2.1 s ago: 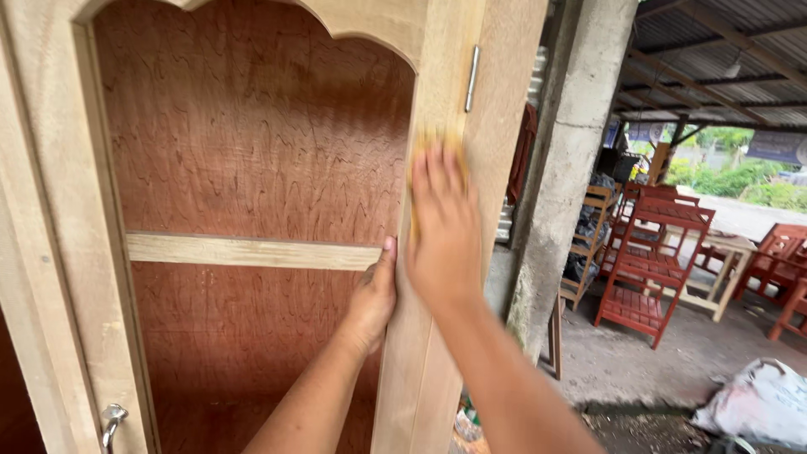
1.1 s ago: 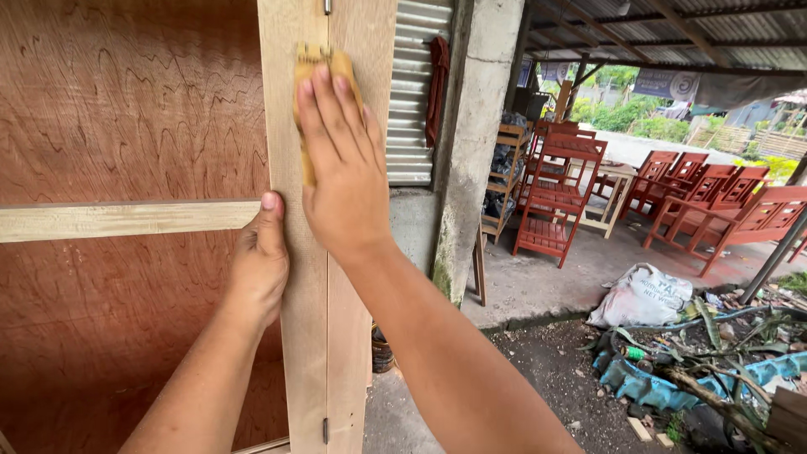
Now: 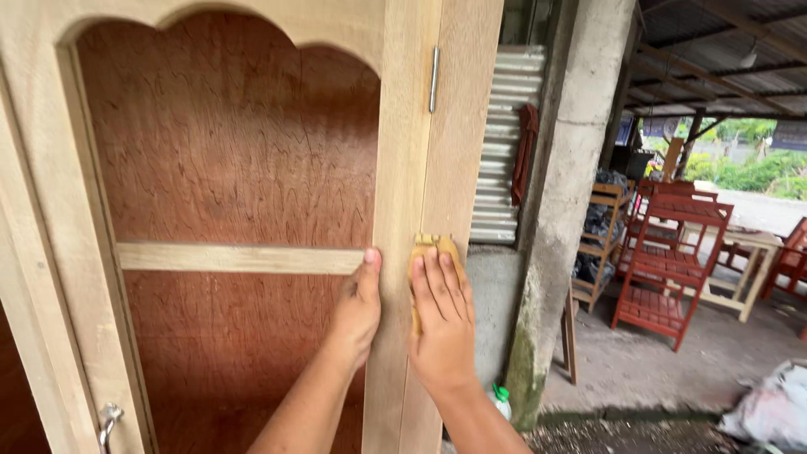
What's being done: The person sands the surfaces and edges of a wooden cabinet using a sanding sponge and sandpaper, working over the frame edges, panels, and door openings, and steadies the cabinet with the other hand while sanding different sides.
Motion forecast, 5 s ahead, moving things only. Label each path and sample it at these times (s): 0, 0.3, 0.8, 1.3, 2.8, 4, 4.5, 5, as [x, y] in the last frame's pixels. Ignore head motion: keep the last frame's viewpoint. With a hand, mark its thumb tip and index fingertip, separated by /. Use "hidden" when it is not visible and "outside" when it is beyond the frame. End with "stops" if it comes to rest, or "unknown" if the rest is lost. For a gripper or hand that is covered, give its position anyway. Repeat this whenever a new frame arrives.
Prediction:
yellow-backed black sandpaper sheet: [436, 260] [480, 114] [479, 63] [470, 80] [403, 206] [392, 262] [395, 129] [378, 417]
left hand: [370, 252]/[385, 260] [374, 239]/[380, 248] [391, 165]/[402, 183] [394, 162]/[406, 185] [361, 206]/[409, 206] [371, 261]/[376, 262] [403, 121]/[367, 114] [379, 404]/[358, 381]
right hand: [425, 287]/[421, 234] [456, 176]/[457, 122] [466, 135]/[452, 60] [463, 140]/[447, 71] [392, 262]/[387, 216] [382, 324]/[369, 298] [451, 269]/[483, 234] [437, 309]/[461, 271]

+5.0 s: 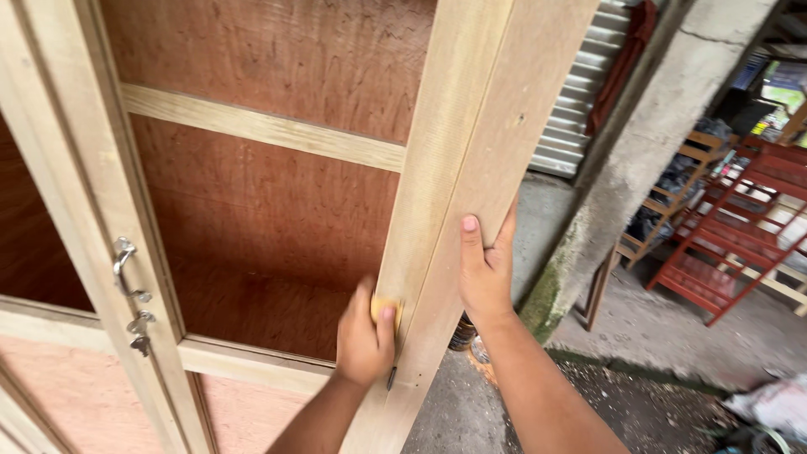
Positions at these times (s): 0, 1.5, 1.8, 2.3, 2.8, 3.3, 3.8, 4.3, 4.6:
yellow-backed black sandpaper sheet: [385, 310] [423, 223] [423, 211] [404, 164] [397, 312] [456, 92] [462, 127] [425, 305] [455, 184]
left hand: [388, 299]/[372, 273] [423, 202]/[371, 170] [444, 228]/[424, 189] [436, 191]/[424, 188] [426, 316]/[416, 313] [495, 132]/[480, 138] [499, 165]/[492, 161] [445, 326]/[451, 309] [483, 223]/[481, 205]
right hand: [468, 217]/[506, 183] [458, 217]/[493, 178] [463, 213]/[490, 176] [465, 218]/[486, 180] [482, 227]/[477, 187] [495, 229]/[465, 197] [496, 228]/[459, 202] [511, 241]/[457, 223] [516, 232]/[458, 222]

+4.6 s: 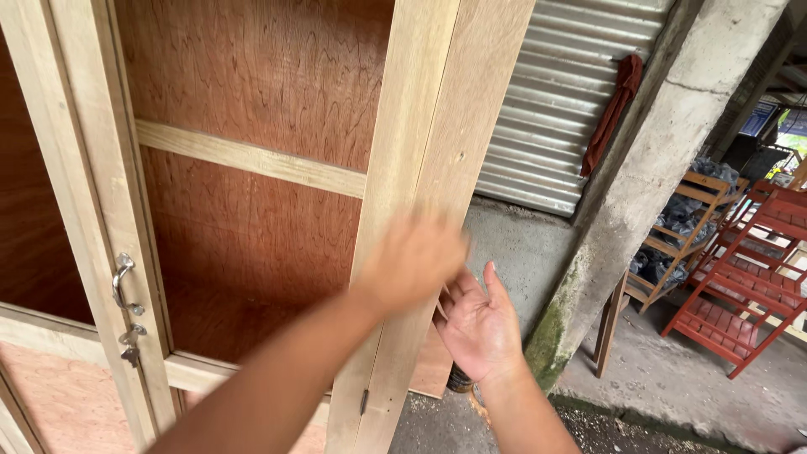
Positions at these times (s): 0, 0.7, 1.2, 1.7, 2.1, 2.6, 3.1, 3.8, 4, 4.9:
yellow-backed black sandpaper sheet: [431, 217] [440, 181] [434, 264] [488, 132] [392, 345] hidden hidden [380, 147] outside outside
left hand: [457, 253]/[455, 236] [466, 222]/[475, 195] [460, 303]/[469, 273] [510, 43]/[495, 56] [404, 376]/[411, 356] [441, 94]/[433, 84] [445, 32]/[440, 29] [414, 174]/[417, 136] [435, 16]/outside outside
right hand: [491, 264]/[440, 254] [505, 232]/[451, 219] [514, 244]/[463, 234] [507, 277]/[469, 267] [466, 278]/[436, 266] [449, 232]/[463, 209] [447, 238]/[466, 208] stops

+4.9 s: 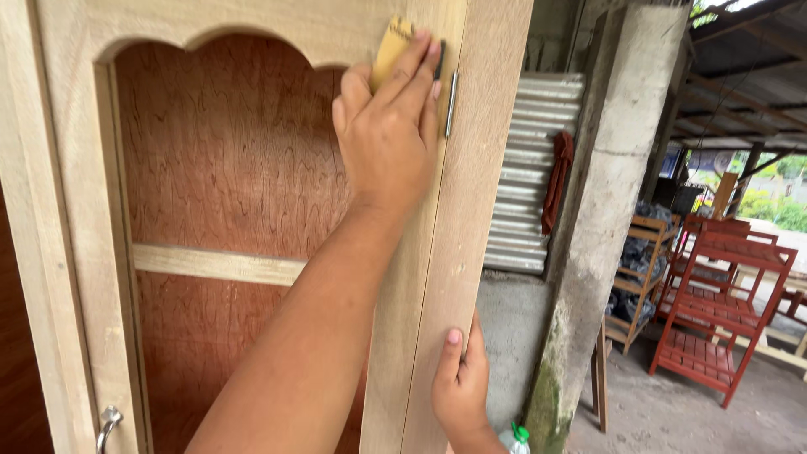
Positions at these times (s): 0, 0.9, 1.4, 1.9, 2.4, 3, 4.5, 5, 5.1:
yellow-backed black sandpaper sheet: [401, 57] [394, 320] [375, 328] [401, 146] outside hidden outside outside outside
left hand: [430, 100]/[428, 64] [417, 332]/[378, 282] [392, 338]/[392, 341] [417, 137]/[412, 150] outside [411, 267]/[408, 223] outside outside outside
right hand: [455, 331]/[462, 299] [457, 329]/[461, 300] [463, 329]/[467, 302] [467, 328]/[469, 302] [465, 327]/[466, 298] [465, 329]/[473, 293] outside outside outside

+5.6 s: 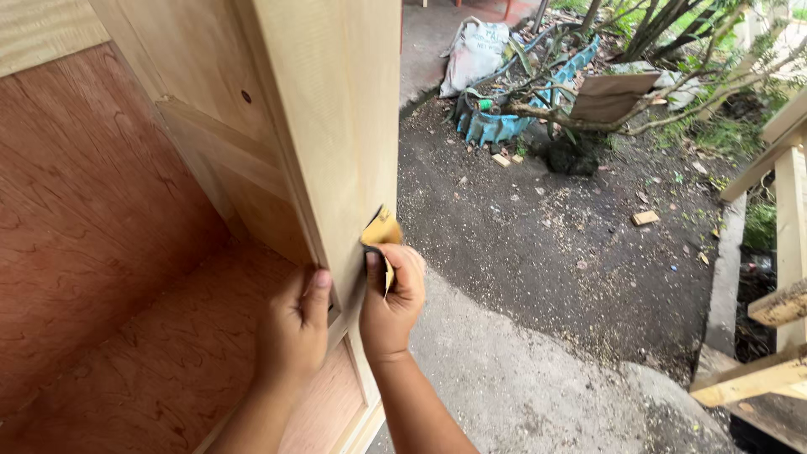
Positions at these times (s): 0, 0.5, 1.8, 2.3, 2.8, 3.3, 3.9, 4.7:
yellow-backed black sandpaper sheet: [382, 242] [390, 265] [394, 239] [393, 288] [399, 276] [405, 273] [393, 293] [392, 271]
left hand: [327, 272]/[332, 283] [340, 268]/[340, 280] [346, 270]/[345, 284] [342, 269]/[345, 279] stops
right hand: [371, 259]/[374, 254] [382, 267]/[386, 262] [391, 254]/[389, 245] [387, 274]/[386, 263] [397, 265]/[395, 257] [400, 260]/[398, 250] [386, 299]/[398, 275] [374, 282]/[384, 258]

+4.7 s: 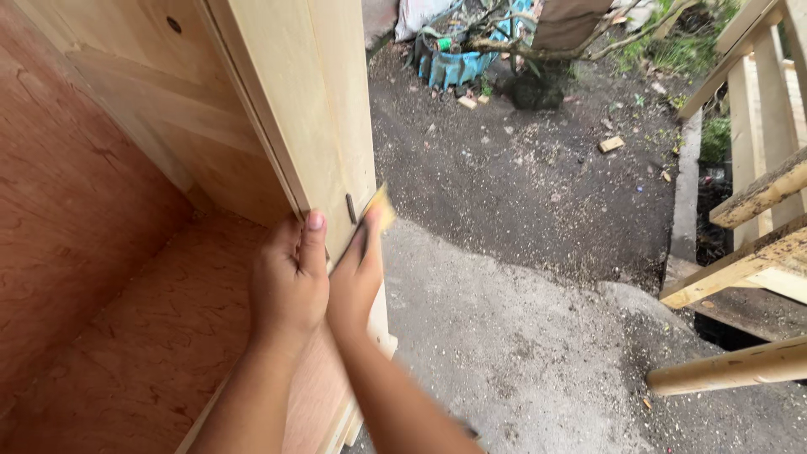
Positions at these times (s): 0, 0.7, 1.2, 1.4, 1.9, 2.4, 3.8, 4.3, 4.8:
yellow-backed black sandpaper sheet: [375, 214] [354, 241] [363, 249] [374, 261] [362, 248] [382, 258] [357, 248] [360, 306] [271, 213]
left hand: [318, 216]/[324, 225] [317, 217]/[322, 228] [315, 214]/[321, 232] [314, 215]/[321, 235] [314, 215]/[319, 231] [313, 216]/[321, 240] [282, 218]/[303, 231] [367, 315]/[346, 304] [298, 219]/[247, 194]
right hand: [357, 228]/[364, 203] [335, 275]/[352, 242] [351, 269]/[349, 271] [369, 256]/[356, 262] [364, 251]/[353, 249] [378, 254]/[372, 268] [348, 274]/[340, 248] [360, 284]/[364, 288] [405, 197]/[398, 200]

